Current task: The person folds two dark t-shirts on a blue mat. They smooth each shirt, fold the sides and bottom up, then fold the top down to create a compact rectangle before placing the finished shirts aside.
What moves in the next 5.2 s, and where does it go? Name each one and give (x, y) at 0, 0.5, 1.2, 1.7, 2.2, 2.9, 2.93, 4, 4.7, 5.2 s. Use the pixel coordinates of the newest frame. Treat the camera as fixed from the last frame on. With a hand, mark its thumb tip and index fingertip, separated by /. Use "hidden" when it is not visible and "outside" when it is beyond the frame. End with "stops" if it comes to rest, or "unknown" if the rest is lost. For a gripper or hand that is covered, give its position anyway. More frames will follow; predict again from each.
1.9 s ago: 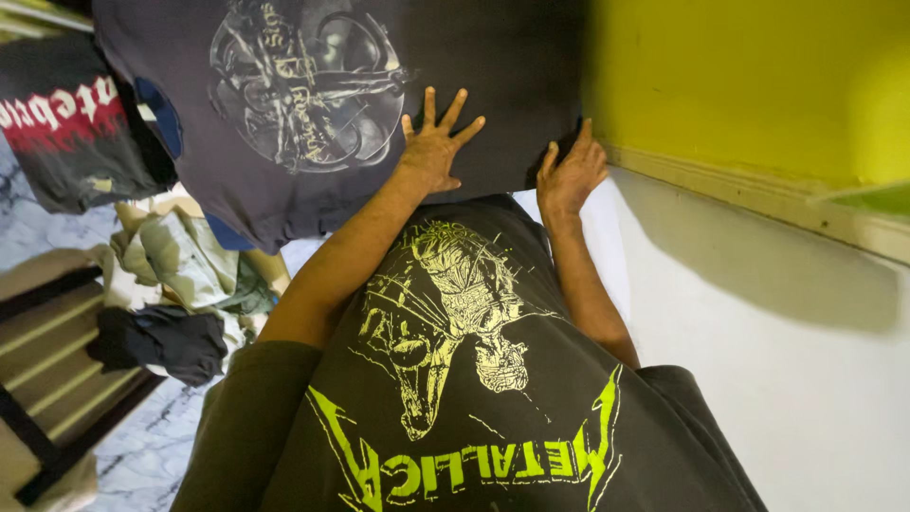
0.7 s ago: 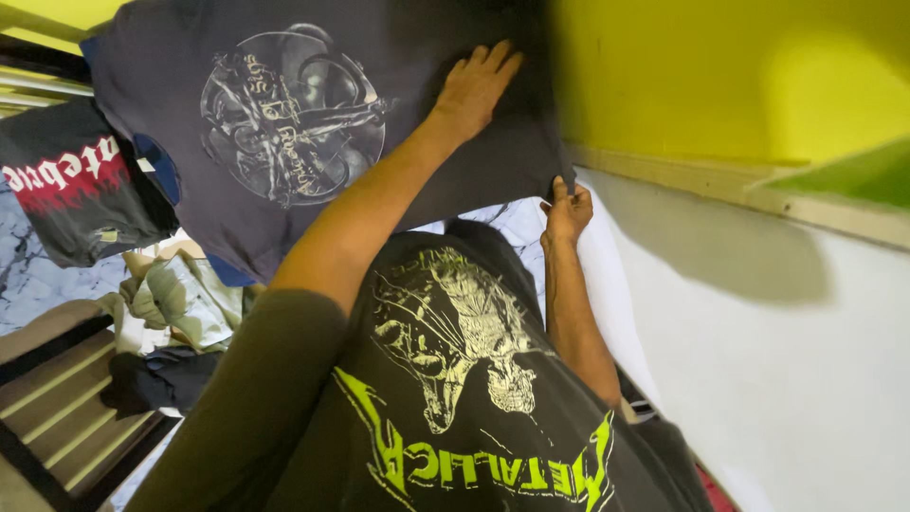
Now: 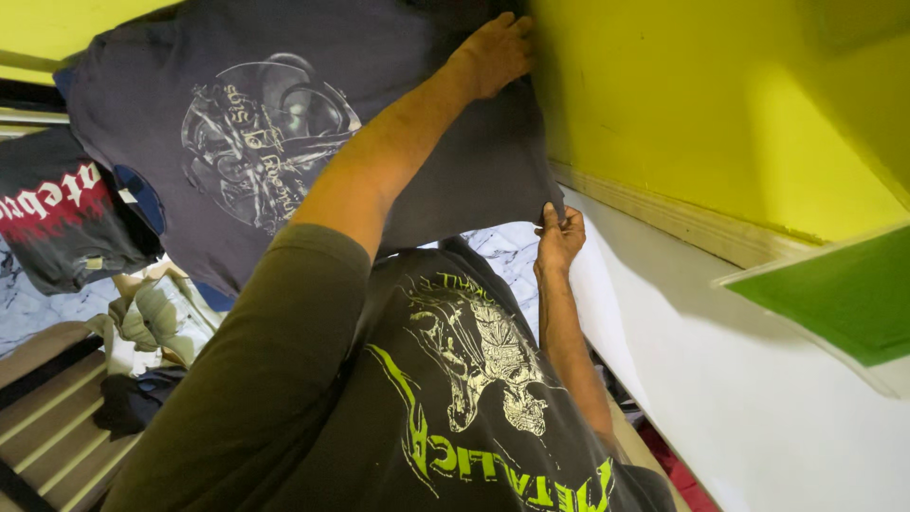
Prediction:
dark grey t-shirt with round print: (327, 135) (324, 145) (307, 151) (307, 151) (329, 182) (325, 190) (324, 191) (323, 194) (346, 186) (332, 182)
left hand: (496, 83)/(528, 63) (516, 59)/(526, 34) (343, 233)/(314, 201) (335, 258)/(286, 231) (284, 279)/(239, 290) (294, 306)/(302, 300) (293, 307)/(301, 301) (253, 290)/(274, 277) (252, 287)/(274, 276) (209, 262)/(223, 252)
right hand: (549, 206)/(554, 209) (551, 207)/(555, 211) (471, 215)/(493, 182) (491, 209)/(545, 180) (498, 254)/(495, 220) (487, 276)/(488, 253) (482, 278)/(483, 254) (343, 271)/(318, 245) (544, 243)/(531, 226) (594, 211)/(589, 200)

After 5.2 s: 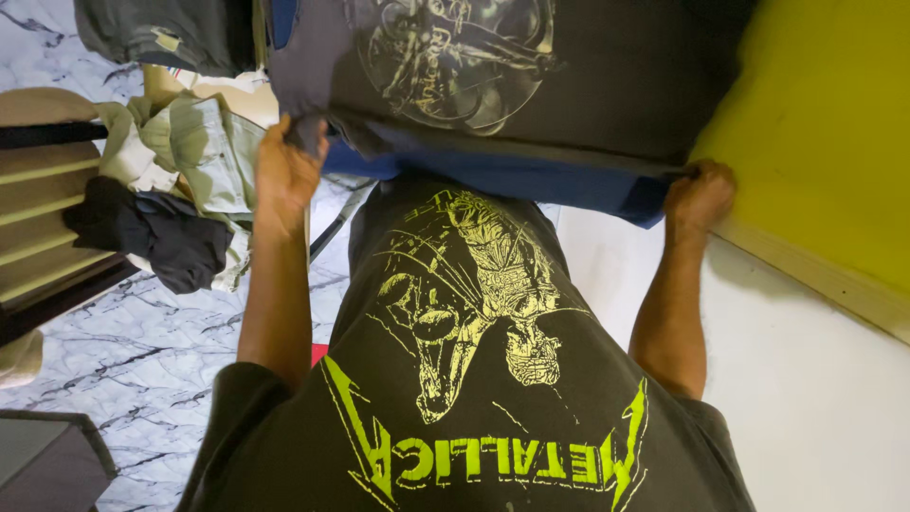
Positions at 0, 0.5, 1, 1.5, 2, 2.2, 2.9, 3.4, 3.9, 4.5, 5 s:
dark grey t-shirt with round print: (500, 54) (504, 6) outside outside (501, 16) (495, 27) (484, 10) (502, 10) outside outside outside
left hand: (283, 117)/(298, 111) outside (290, 92)/(261, 80) (259, 72)/(250, 72) (243, 73)/(238, 75) (255, 87)/(248, 86) (301, 98)/(267, 90) (305, 77)/(306, 88) (315, 81)/(313, 84) (311, 79)/(319, 80) (325, 88)/(320, 74)
right hand: (693, 180)/(691, 169) (737, 64)/(773, 52) (692, 118)/(720, 119) (716, 116)/(740, 97) (734, 120)/(731, 121) (708, 130)/(709, 134) (519, 110)/(526, 75) (387, 78)/(381, 37) (382, 82)/(369, 24) (391, 75)/(381, 27) (343, 61)/(327, 46)

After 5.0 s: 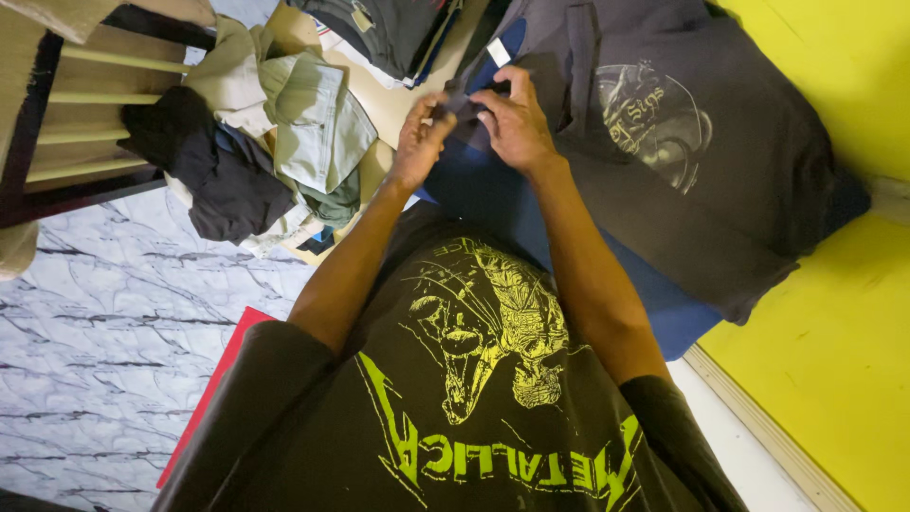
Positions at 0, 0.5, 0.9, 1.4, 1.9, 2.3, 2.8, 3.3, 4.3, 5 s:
dark grey t-shirt with round print: (657, 145) (657, 142) (669, 140) (688, 138) (704, 130) (744, 140) (751, 149) (714, 138) (876, 218) (876, 218)
left hand: (448, 124)/(444, 108) (454, 118)/(434, 104) (512, 113)/(512, 93) (529, 85)/(530, 59) (567, 13)/outside (603, 19)/(598, 6) (504, 128)/(506, 109) (542, 125)/(546, 53) (498, 107)/(499, 26) (400, 90)/(379, 108)
right hand: (482, 115)/(478, 99) (530, 96)/(560, 63) (561, 128)/(581, 101) (604, 87)/(636, 68) (623, 82)/(643, 81) (642, 95)/(657, 87) (576, 152)/(588, 138) (609, 110)/(602, 129) (719, 489)/(700, 458) (732, 395)/(723, 357)

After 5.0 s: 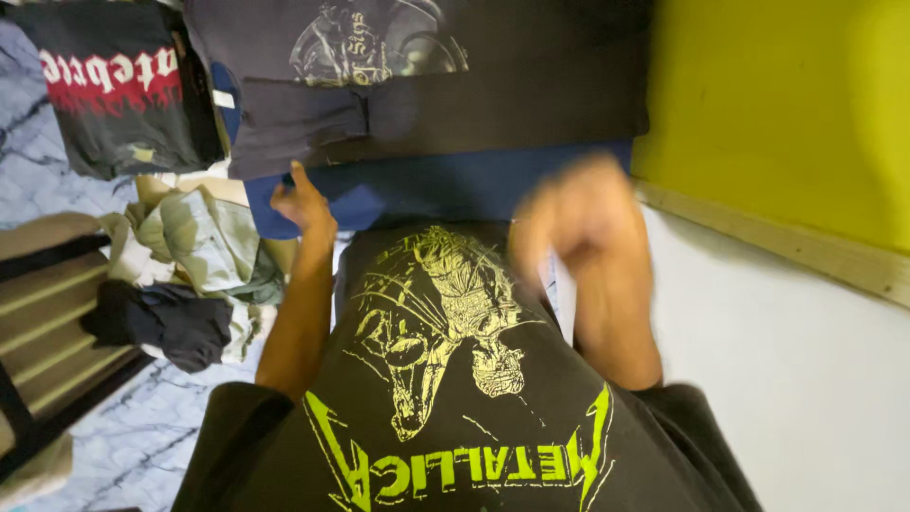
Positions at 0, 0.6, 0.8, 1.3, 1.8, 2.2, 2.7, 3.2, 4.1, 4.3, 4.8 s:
dark grey t-shirt with round print: (427, 64) (435, 94) (435, 98) (431, 134) (444, 119) (470, 86) (493, 67) (518, 55) (514, 60) (507, 67) (500, 52)
left hand: (297, 160)/(299, 182) (275, 142)/(284, 161) (277, 147)/(275, 158) (276, 189)/(268, 188) (345, 166)/(290, 160) (536, 142)/(558, 89) (559, 120)/(607, 46) (555, 121)/(611, 52) (557, 123)/(613, 55) (556, 126)/(611, 56) (560, 123)/(614, 48)
right hand: (553, 267)/(529, 233) (648, 127)/(639, 137) (652, 134)/(662, 138) (662, 181)/(660, 172) (632, 142)/(659, 138) (680, 16)/outside outside (657, 6)/outside outside (703, 15)/outside (624, 0)/outside

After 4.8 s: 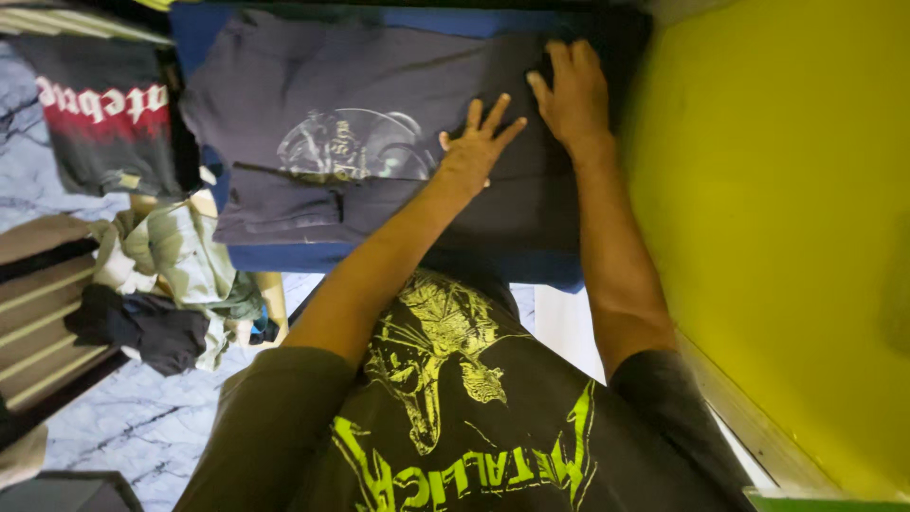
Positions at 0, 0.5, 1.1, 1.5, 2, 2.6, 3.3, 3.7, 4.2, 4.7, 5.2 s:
dark grey t-shirt with round print: (401, 142) (355, 141) (354, 135) (357, 129) (349, 128) (370, 168) (379, 169) (372, 167) (384, 169) stops
left hand: (485, 184)/(529, 119) (249, 81)/(206, 47) (218, 52)/(170, 17) (215, 0)/outside (163, 55)/(156, 52) (243, 182)/(210, 143) (229, 198)/(238, 190) (214, 134)/(211, 102) (206, 125)/(192, 100) (292, 188)/(263, 156) (271, 187)/(267, 175)
right hand: (534, 77)/(555, 46) (510, 68)/outside (505, 68)/outside (557, 39)/(565, 24) (589, 72)/(583, 53) (559, 150)/(556, 134) (553, 171)/(555, 155) (559, 110)/(561, 77) (572, 118)/(578, 84) (496, 173)/(496, 159) (500, 185)/(500, 173)

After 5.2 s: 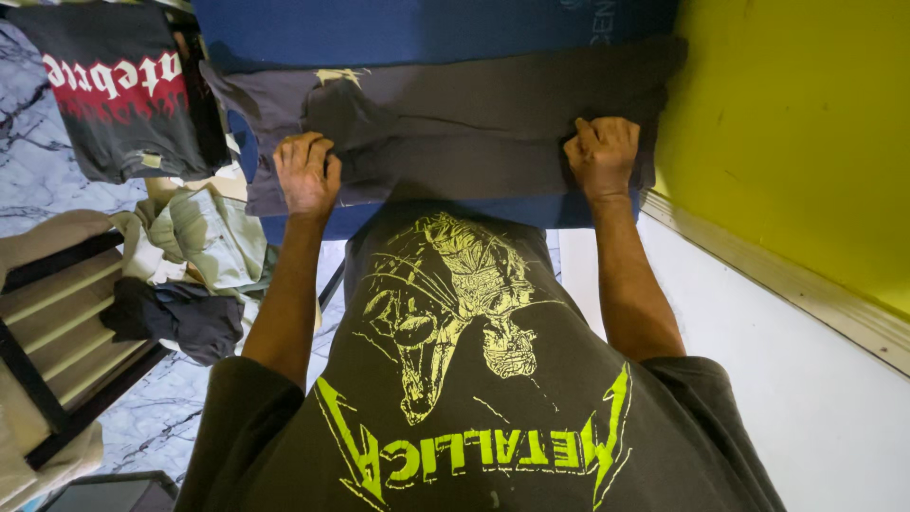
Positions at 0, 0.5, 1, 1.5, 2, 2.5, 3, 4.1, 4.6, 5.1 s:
dark grey t-shirt with round print: (452, 131) (453, 132) (459, 125) (472, 119) (441, 104) (441, 104) (435, 73) (455, 87) (464, 85) (467, 93)
left hand: (333, 154)/(329, 141) (370, 145)/(361, 129) (496, 170)/(529, 111) (499, 176)/(530, 120) (430, 133)/(418, 83) (260, 127)/(228, 102) (224, 55)/(207, 12) (303, 121)/(289, 90) (323, 118)/(319, 109) (342, 130)/(312, 104)
right hand: (577, 135)/(578, 120) (659, 98)/(651, 123) (661, 109)/(656, 119) (628, 89)/(656, 66) (574, 69)/(622, 28) (405, 107)/(404, 70) (362, 127)/(349, 86) (344, 69)/(358, 23) (381, 112)/(361, 93) (381, 170)/(373, 143)

